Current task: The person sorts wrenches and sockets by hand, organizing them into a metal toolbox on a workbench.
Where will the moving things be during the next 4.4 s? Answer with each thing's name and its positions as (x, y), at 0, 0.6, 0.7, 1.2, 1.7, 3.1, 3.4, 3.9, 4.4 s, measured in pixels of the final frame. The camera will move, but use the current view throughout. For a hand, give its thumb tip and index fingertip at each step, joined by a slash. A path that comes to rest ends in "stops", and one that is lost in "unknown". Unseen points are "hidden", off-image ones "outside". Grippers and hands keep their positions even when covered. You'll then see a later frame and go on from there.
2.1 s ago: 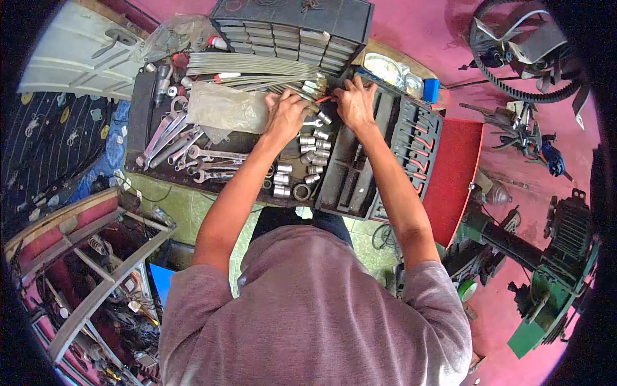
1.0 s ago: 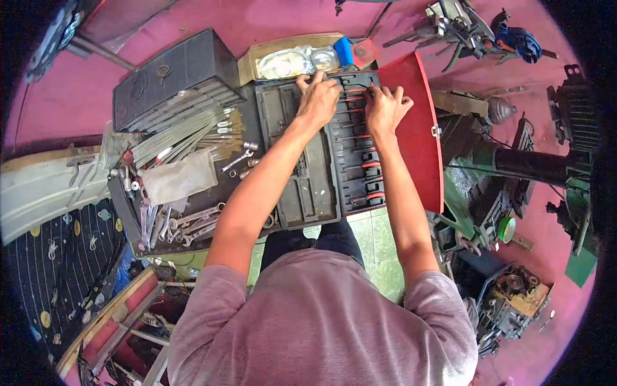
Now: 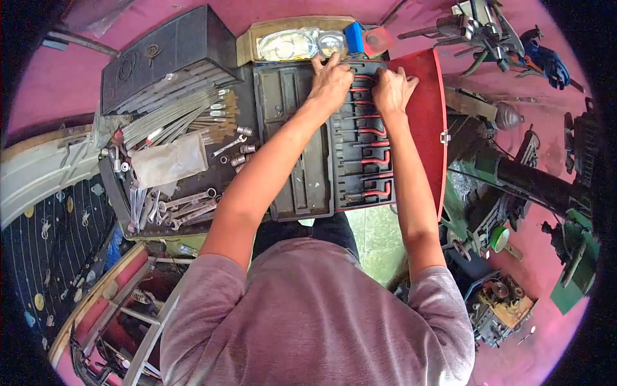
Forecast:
left hand: (340, 80)/(345, 80) (310, 96)/(315, 93) (289, 96)/(293, 91) (200, 131)/(198, 122) (187, 125)/(179, 102) (180, 129)/(183, 126) (184, 137)/(187, 131) (174, 146)/(176, 138) (179, 143)/(179, 139)
right hand: (383, 83)/(380, 80) (349, 92)/(347, 84) (327, 94)/(325, 88) (244, 122)/(237, 111) (215, 118)/(201, 100) (193, 127)/(192, 122) (194, 127)/(192, 122) (184, 135)/(184, 133) (204, 132)/(196, 126)

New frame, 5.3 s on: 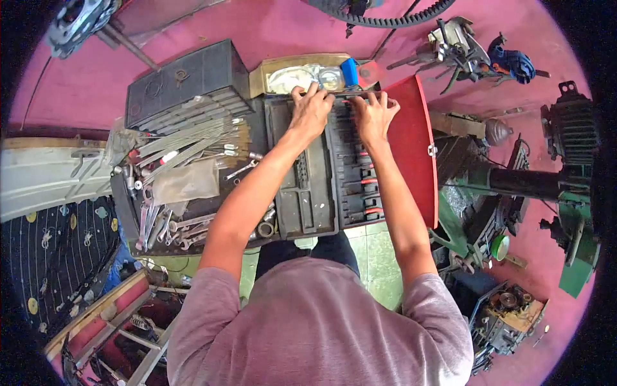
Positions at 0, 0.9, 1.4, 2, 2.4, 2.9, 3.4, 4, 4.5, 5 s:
large chrome socket: (248, 235) (248, 235) (248, 235) (248, 235) (248, 235) (248, 235) (248, 235) (247, 236) (248, 235) (268, 233)
left hand: (322, 109)/(329, 101) (333, 105)/(335, 103) (331, 103)/(337, 100) (334, 104)/(338, 102) (337, 103)/(338, 103) (324, 114)/(327, 113) (259, 177)/(263, 173) (240, 244)/(242, 240) (245, 245)/(244, 235) (264, 242)/(263, 229)
right hand: (359, 108)/(353, 100) (361, 100)/(358, 94) (363, 97)/(358, 89) (359, 98)/(355, 91) (357, 99)/(355, 95) (346, 114)/(343, 107) (282, 174)/(276, 167) (259, 243)/(252, 236) (259, 241)/(248, 231) (280, 241)/(274, 230)

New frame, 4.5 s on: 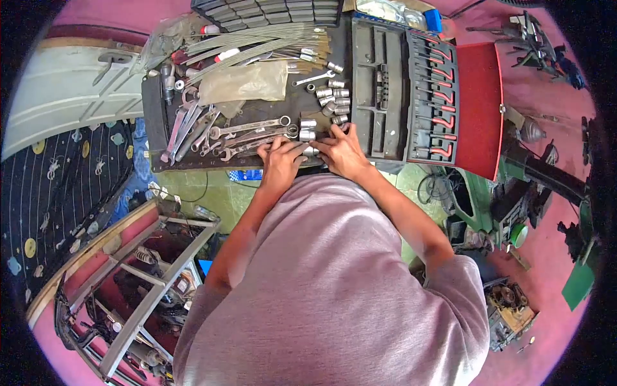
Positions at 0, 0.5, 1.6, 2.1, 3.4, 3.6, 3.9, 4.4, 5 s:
large chrome socket: (309, 150) (342, 149) (397, 154) hidden (394, 152) stops
large chrome socket: (308, 136) (308, 136) (308, 136) (308, 136) (305, 135) (307, 137) (317, 134) (374, 134) (393, 140)
left hand: (306, 159)/(307, 147) (333, 156)/(338, 140) (390, 158)/(393, 153) (378, 154)/(378, 149) (295, 141)/(299, 134) (296, 144)/(300, 136) (310, 141)/(313, 130) (369, 139)/(371, 130) (390, 145)/(393, 139)
right hand: (322, 157)/(313, 144) (350, 158)/(348, 145) (405, 161)/(403, 156) (395, 152)/(393, 147) (317, 144)/(307, 132) (319, 145)/(307, 133) (332, 139)/(319, 127) (385, 141)/(380, 127) (405, 148)/(401, 140)

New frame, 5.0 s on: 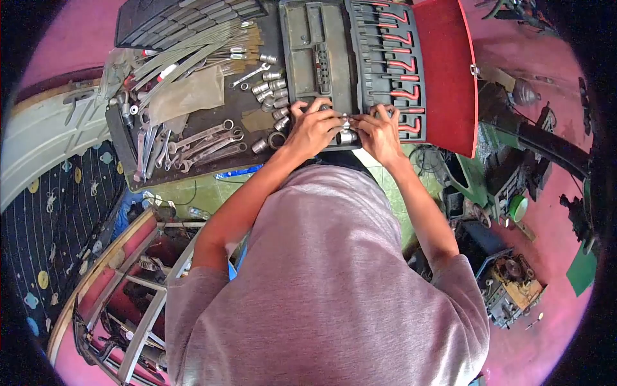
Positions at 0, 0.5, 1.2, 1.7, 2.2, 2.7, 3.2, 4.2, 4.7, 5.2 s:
chrome socket: (259, 146) (259, 146) (259, 146) (256, 148) (254, 150) (250, 144) (283, 111) (347, 109) stops
left hand: (339, 130)/(342, 124) (337, 128)/(341, 122) (327, 131)/(332, 125) (259, 150)/(261, 144) (254, 157)/(252, 148) (252, 152)/(250, 144) (277, 126)/(277, 115) (335, 116)/(340, 112) (336, 117)/(340, 112) (320, 116)/(322, 111)
right hand: (359, 131)/(352, 123) (358, 130)/(351, 124) (346, 131)/(341, 122) (277, 148)/(268, 138) (271, 149)/(261, 143) (266, 145)/(259, 140) (297, 123)/(287, 111) (358, 116)/(349, 109) (357, 118)/(349, 108) (334, 114)/(333, 107)

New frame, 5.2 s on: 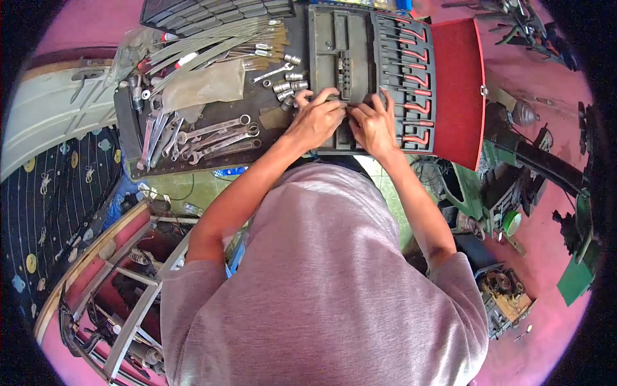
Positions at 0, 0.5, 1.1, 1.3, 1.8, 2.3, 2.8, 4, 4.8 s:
small chrome socket: hidden (288, 102) (286, 100) (285, 99) (328, 68) (363, 25) (365, 21) stops
left hand: (339, 121)/(341, 115) (277, 109)/(281, 100) (275, 111)/(282, 103) (278, 110)/(283, 101) (321, 79)/(323, 68) (356, 33)/(359, 23) (355, 30)/(359, 23) (343, 25)/(347, 23) (283, 89)/(290, 87)
right hand: (353, 120)/(352, 113) (298, 114)/(292, 99) (290, 114)/(289, 104) (290, 113)/(288, 101) (336, 83)/(333, 67) (368, 38)/(365, 24) (371, 32)/(365, 27) (356, 32)/(358, 24) (306, 89)/(308, 83)

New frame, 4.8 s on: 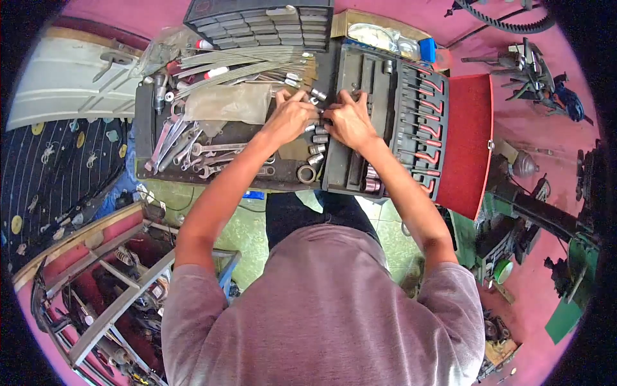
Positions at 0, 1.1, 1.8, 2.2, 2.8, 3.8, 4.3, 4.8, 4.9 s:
small chrome socket: hidden (316, 122) (316, 123) (325, 114) (388, 78) (382, 71) (389, 79) stops
left hand: (306, 122)/(312, 121) (304, 128)/(307, 124) (303, 126)/(317, 118) (314, 118)/(319, 113) (380, 83)/(381, 79) (376, 72)/(378, 69) (380, 86)/(384, 82) stops
right hand: (328, 126)/(331, 121) (327, 130)/(324, 118) (317, 135)/(322, 121) (327, 127)/(333, 109) (393, 87)/(392, 71) (392, 78)/(386, 64) (401, 90)/(393, 79) stops

